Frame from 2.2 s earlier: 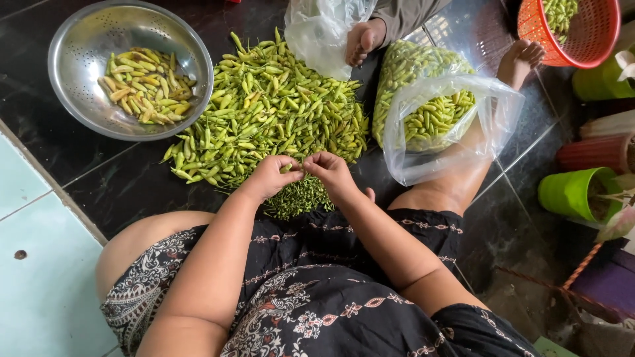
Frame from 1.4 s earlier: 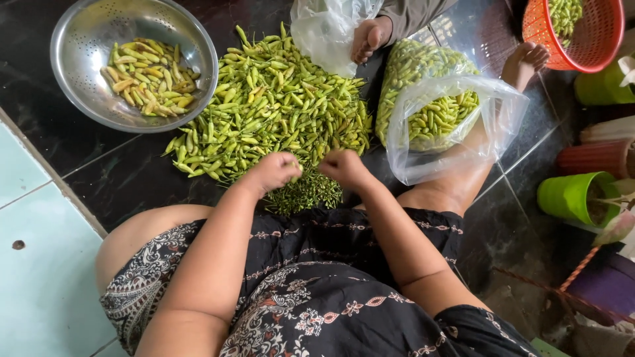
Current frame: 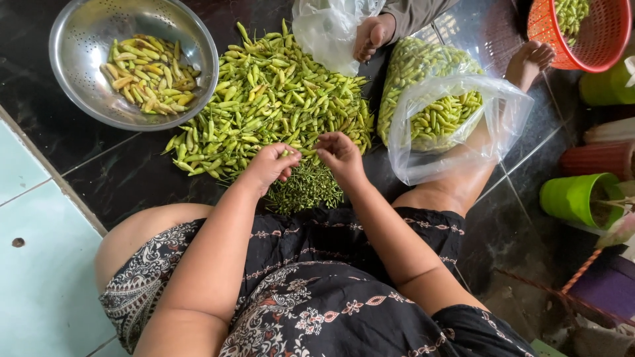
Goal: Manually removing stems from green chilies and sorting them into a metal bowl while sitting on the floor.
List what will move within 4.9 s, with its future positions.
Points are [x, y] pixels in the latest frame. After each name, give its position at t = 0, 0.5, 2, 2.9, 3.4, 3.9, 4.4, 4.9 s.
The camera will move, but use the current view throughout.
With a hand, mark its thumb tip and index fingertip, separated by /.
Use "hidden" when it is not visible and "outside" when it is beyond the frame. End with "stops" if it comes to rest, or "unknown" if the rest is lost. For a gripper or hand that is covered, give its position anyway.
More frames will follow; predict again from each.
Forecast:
green chili: [312, 151] [302, 159] hidden hidden hidden hidden hidden hidden
green chili: hidden hidden hidden hidden hidden hidden [324, 152] [302, 160]
left hand: [300, 155]/[298, 157] [307, 166]/[301, 164] [298, 150]/[297, 156] [306, 162]/[300, 158] [292, 145]/[293, 149] [290, 144]/[288, 147] [296, 149]/[293, 149] [304, 161]/[300, 162]
right hand: [316, 152]/[320, 137] [308, 158]/[312, 154] [324, 153]/[330, 149] [308, 151]/[311, 156] [323, 161]/[324, 157] [321, 153]/[322, 153] [319, 153]/[323, 153] [307, 164]/[311, 163]

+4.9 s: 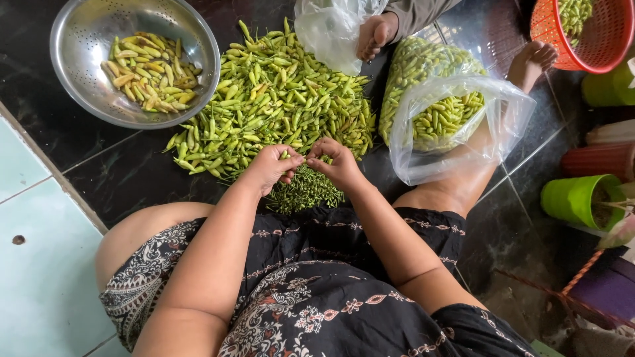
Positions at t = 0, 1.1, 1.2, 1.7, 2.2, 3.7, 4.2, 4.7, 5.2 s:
green chili: hidden hidden [329, 145] [299, 153] [300, 153] [285, 150] hidden hidden hidden
green chili: hidden hidden hidden hidden hidden [322, 147] [321, 148] [312, 163] [307, 156]
left hand: [304, 159]/[300, 160] [292, 146]/[291, 144] [294, 147]/[293, 146] [306, 160]/[299, 159] [298, 150]/[296, 152] [278, 142]/[281, 141] [293, 149]/[290, 146] [305, 155]/[298, 156] [301, 154]/[297, 152]
right hand: [307, 163]/[311, 162] [316, 149]/[319, 146] [322, 142]/[323, 137] [310, 148]/[306, 152] [308, 156]/[309, 150] [324, 159]/[322, 162] [326, 149]/[326, 147] [313, 155]/[316, 156] [319, 154]/[318, 160]

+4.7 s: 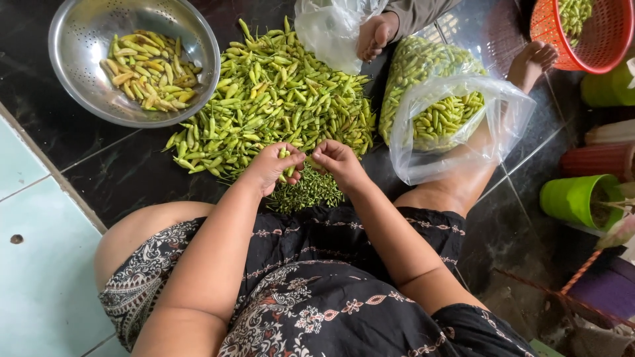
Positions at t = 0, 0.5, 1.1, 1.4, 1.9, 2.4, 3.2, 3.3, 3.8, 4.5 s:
handful of green chilies: [286, 164] [282, 160] [282, 154] [282, 152] [278, 148] [272, 152] [258, 142] [260, 142] [263, 143] [291, 158]
left hand: [305, 154]/[299, 155] [302, 153]/[298, 151] [302, 154]/[299, 150] [303, 152]/[301, 149] [296, 147]/[295, 144] [285, 143]/[282, 139] [274, 136]/[276, 136] [275, 136]/[278, 137] [278, 139]/[280, 140] [308, 162]/[305, 159]
right hand: [314, 154]/[316, 155] [319, 152]/[319, 159] [321, 150]/[323, 156] [325, 144]/[327, 153] [333, 143]/[337, 147] [319, 144]/[327, 142] [318, 145]/[323, 140] [318, 150]/[324, 140] [329, 147]/[331, 140] [310, 154]/[312, 151]

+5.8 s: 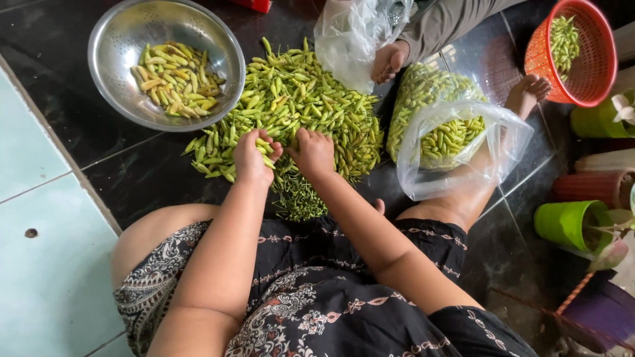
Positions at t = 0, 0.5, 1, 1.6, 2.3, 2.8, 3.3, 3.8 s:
handful of green chilies: [265, 152] [270, 153] [274, 153] [276, 155] [290, 158] [280, 154] [281, 158] [294, 159]
left hand: [254, 129]/[262, 132] [256, 128]/[268, 133] [268, 127]/[273, 137] [287, 138]/[284, 136] [307, 149]/[305, 147] [288, 139]/[288, 135] [289, 141]/[288, 137] [315, 158]/[311, 153]
right hand: [292, 148]/[301, 140] [302, 142]/[307, 134] [308, 141]/[302, 140] [309, 134]/[310, 133] [313, 143]/[318, 148] [322, 176]/[321, 172] [314, 156]/[316, 153] [321, 150]/[327, 158]

